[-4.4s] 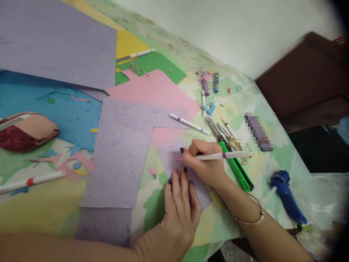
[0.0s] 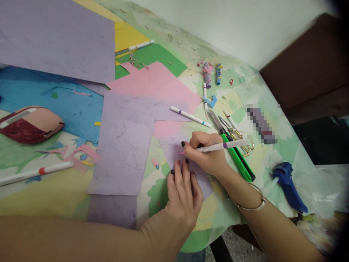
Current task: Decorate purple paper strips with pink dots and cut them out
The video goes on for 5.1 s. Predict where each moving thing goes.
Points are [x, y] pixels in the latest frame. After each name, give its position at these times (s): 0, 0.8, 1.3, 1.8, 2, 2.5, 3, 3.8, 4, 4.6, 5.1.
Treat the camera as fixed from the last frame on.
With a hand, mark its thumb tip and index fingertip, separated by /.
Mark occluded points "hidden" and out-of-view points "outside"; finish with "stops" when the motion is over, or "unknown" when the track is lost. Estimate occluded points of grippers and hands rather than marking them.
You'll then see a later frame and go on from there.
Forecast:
white marker with pink tip and purple band: [214, 147] [213, 147] [227, 156] [222, 158] stops
left hand: [195, 200]/[194, 174] [193, 200]/[194, 175] [193, 205]/[196, 177] [195, 207]/[196, 177] [194, 207]/[196, 178] [194, 206]/[196, 178] [195, 207]/[196, 178] [193, 206]/[195, 178] stops
right hand: [185, 144]/[202, 154] [186, 143]/[202, 154] [198, 149]/[205, 149] [196, 151]/[210, 163] [195, 150]/[211, 162] [195, 150]/[209, 163] [196, 152]/[212, 164] [196, 152]/[212, 163] [196, 150]/[210, 163] [195, 150]/[210, 163] [197, 151]/[213, 163]

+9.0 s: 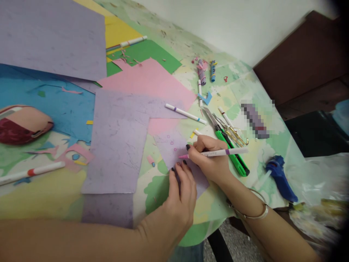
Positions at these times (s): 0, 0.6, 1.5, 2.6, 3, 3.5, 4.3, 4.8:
white marker with pink tip and purple band: [215, 153] [216, 152] [236, 169] [218, 161] stops
left hand: [190, 202]/[192, 173] [189, 202]/[191, 172] [196, 215]/[201, 187] [198, 211]/[200, 187] stops
right hand: [190, 147]/[205, 158] [192, 145]/[207, 157] [205, 158]/[208, 155] [192, 154]/[204, 166] stops

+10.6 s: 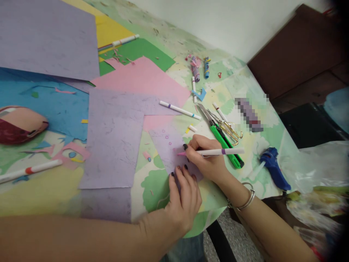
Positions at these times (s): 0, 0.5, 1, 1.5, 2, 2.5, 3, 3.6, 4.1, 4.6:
white marker with pink tip and purple band: [212, 152] [211, 153] [213, 153] [239, 157] [230, 173] [200, 178] [188, 160] [237, 148] [221, 165] [219, 166]
left hand: [194, 201]/[195, 178] [194, 202]/[195, 179] [194, 201]/[195, 179] [193, 212]/[198, 185] [192, 213]/[198, 187] [193, 212]/[198, 189] [192, 211]/[197, 188] stops
right hand: [187, 147]/[199, 158] [186, 149]/[199, 160] [188, 149]/[201, 160] [208, 145]/[212, 150] [206, 166]/[207, 164] [189, 174]/[181, 168] [179, 163]/[170, 151] [225, 147]/[219, 147] [195, 157]/[208, 171] [194, 158]/[209, 172]

